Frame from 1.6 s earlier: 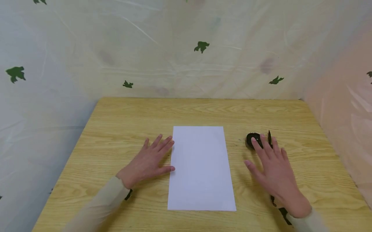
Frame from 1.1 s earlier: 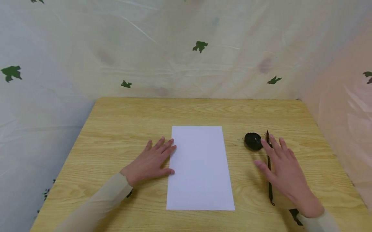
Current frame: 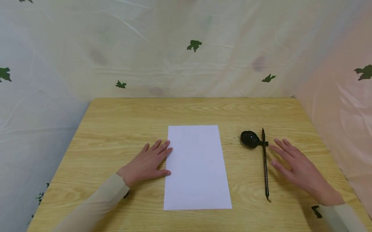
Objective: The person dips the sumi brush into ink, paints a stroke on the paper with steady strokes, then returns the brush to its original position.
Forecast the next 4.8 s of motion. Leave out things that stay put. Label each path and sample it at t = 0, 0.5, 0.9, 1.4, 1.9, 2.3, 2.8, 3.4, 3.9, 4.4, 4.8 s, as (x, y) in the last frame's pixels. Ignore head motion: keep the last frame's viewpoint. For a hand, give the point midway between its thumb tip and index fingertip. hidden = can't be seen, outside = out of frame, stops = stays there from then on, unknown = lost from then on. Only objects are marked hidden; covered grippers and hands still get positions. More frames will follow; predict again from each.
black sumi brush: (265, 164) (265, 164) (265, 164) (265, 163) (263, 165) (266, 163) (270, 157) (286, 148) (295, 137) (291, 128) (290, 125)
right hand: (271, 155) (266, 159) (265, 161) (264, 162) (265, 163) (268, 161) (271, 154) (278, 142) (282, 132) (284, 128) (282, 126)

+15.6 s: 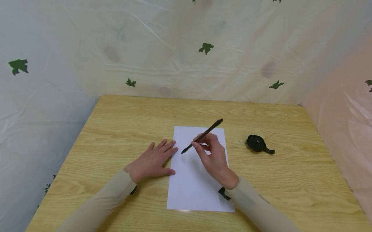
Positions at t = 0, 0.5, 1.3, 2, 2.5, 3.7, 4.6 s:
black sumi brush: (202, 137) (196, 138) (192, 139) (191, 139) (191, 139) (195, 139) (197, 140)
right hand: (197, 141) (191, 142) (188, 143) (187, 144) (188, 143) (191, 144) (193, 144)

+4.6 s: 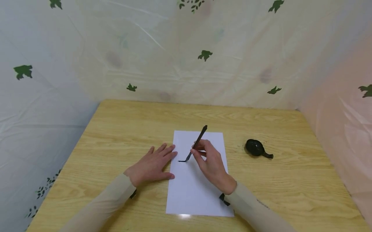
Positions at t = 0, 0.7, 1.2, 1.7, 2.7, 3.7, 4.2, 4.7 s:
black sumi brush: (196, 143) (198, 143) (199, 143) (200, 143) (203, 143) (207, 143) stops
right hand: (193, 148) (195, 148) (196, 147) (197, 148) (200, 148) (204, 149) stops

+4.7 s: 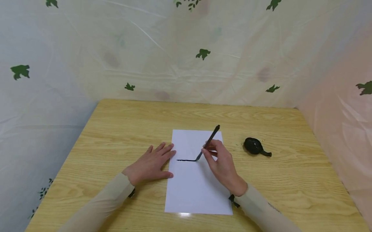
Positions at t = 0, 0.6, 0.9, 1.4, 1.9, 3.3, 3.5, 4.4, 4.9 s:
black sumi brush: (208, 142) (210, 143) (210, 143) (212, 143) (213, 143) (217, 143) (218, 143) (220, 144) (221, 144)
right hand: (204, 148) (206, 148) (207, 148) (209, 148) (210, 148) (213, 148) (214, 149) stops

